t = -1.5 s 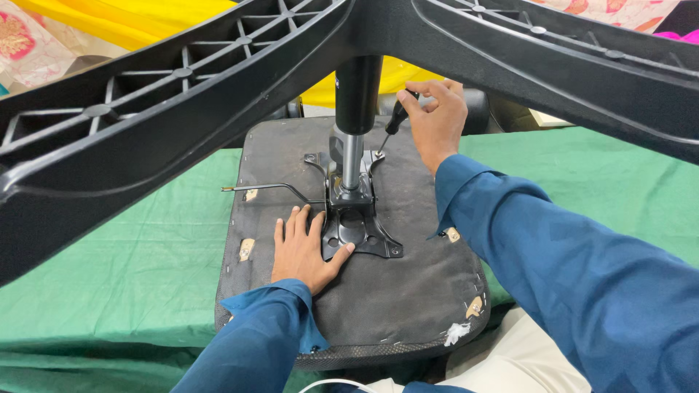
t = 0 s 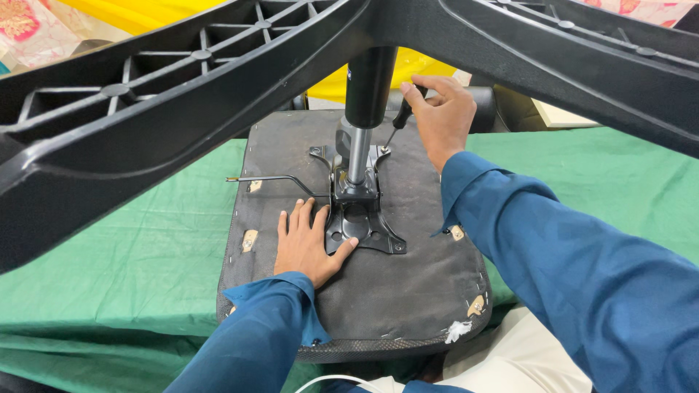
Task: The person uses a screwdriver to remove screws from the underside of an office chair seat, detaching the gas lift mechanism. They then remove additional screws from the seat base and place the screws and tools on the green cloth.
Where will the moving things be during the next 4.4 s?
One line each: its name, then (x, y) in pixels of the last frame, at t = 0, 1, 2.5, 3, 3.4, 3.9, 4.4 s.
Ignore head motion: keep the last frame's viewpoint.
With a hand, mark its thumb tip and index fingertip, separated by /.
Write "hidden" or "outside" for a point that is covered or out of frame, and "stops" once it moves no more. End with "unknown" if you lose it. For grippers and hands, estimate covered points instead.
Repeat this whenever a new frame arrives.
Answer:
right hand: (406, 90)/(416, 81) (418, 91)/(417, 75) (410, 89)/(414, 77) (411, 89)/(417, 78) (420, 88)/(422, 76) (422, 90)/(419, 72) (414, 91)/(418, 74)

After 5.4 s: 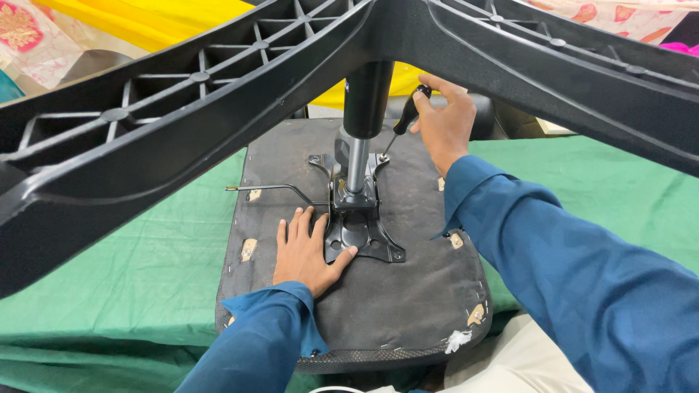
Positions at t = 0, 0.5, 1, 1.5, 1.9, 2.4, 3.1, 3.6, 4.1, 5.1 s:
right hand: (416, 92)/(419, 79) (416, 95)/(414, 85) (416, 99)/(422, 87) (409, 100)/(415, 84) (407, 98)/(415, 87) (411, 97)/(415, 87) (415, 96)/(417, 83) (412, 97)/(416, 80) (411, 96)/(416, 77) (403, 93)/(405, 87)

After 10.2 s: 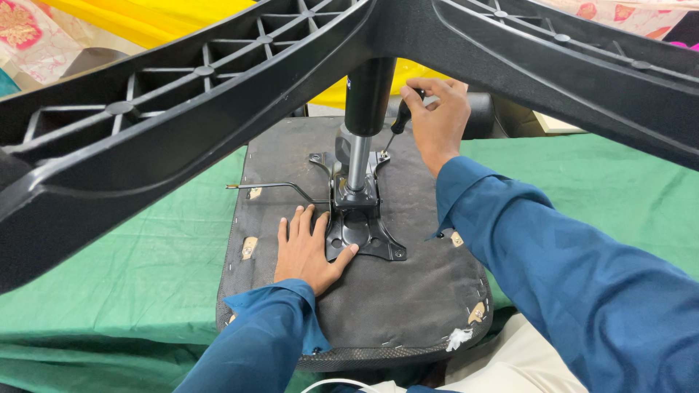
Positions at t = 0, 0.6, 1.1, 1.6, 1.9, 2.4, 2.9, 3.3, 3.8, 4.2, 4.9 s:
black-handled screwdriver: (400, 122) (399, 121) (399, 122) (399, 120) (401, 120) (398, 119) (398, 121) (396, 122) (407, 125) (420, 169) (402, 199)
right hand: (403, 90)/(409, 83) (403, 92)/(409, 82) (405, 93)/(413, 82) (407, 92)/(413, 83) (411, 94)/(416, 80) (404, 93)/(412, 77) (405, 91)/(409, 79) (401, 94)/(408, 80) (424, 104)/(426, 84) (415, 176)/(416, 166) (393, 179)/(393, 176)

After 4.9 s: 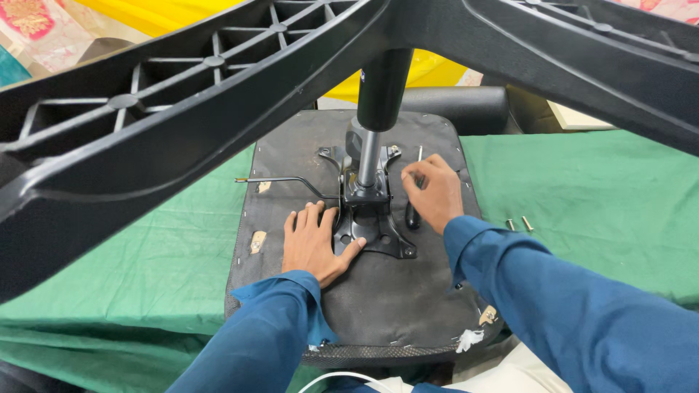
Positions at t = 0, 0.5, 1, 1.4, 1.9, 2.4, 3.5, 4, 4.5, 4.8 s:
silver screw: (394, 150) (393, 151) (393, 153) (399, 154) (407, 155) (454, 198) hidden hidden (495, 231) (495, 231)
left hand: (362, 242)/(333, 207) (361, 239)/(331, 208) (360, 240)/(332, 208) (362, 241)/(333, 209) (362, 240)/(333, 207) (363, 242)/(330, 205) (368, 246)/(332, 208) (366, 249)/(331, 212) (364, 181)/(329, 167) (400, 111)/(360, 88)
right hand: (405, 176)/(406, 173) (395, 148)/(397, 136) (396, 153)/(396, 149) (403, 148)/(399, 144) (409, 156)/(411, 151) (457, 197)/(458, 190) (500, 231)/(497, 224) (509, 209)/(510, 200) (437, 191)/(442, 176) (396, 183)/(411, 155)

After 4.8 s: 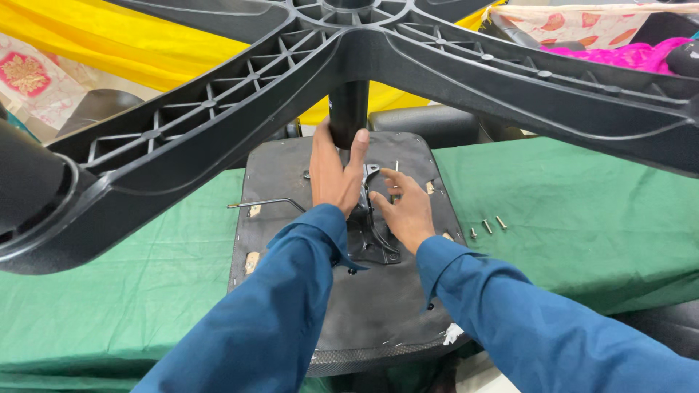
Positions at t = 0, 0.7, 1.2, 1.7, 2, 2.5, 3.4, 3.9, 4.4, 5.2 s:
chair base with gas lift and mounting plate: (348, 109) (351, 108) (348, 113) (347, 108) (348, 109) (301, 96) (12, 140) (44, 148) (54, 158) (63, 168)
left hand: (365, 133)/(330, 116) (374, 120)/(343, 108) (380, 124)/(351, 112) (375, 128)/(351, 110) (374, 138)/(356, 115) (327, 130)/(307, 107) (87, 159)/(51, 150) (106, 164)/(72, 152) (114, 167)/(82, 156) (117, 174)/(59, 169)
right hand: (373, 197)/(384, 170) (352, 214)/(361, 189) (352, 223)/(357, 192) (361, 227)/(354, 189) (363, 209)/(363, 196) (323, 220)/(330, 189) (216, 240)/(226, 209) (213, 241)/(227, 209) (220, 247)/(232, 218) (243, 243)/(253, 218)

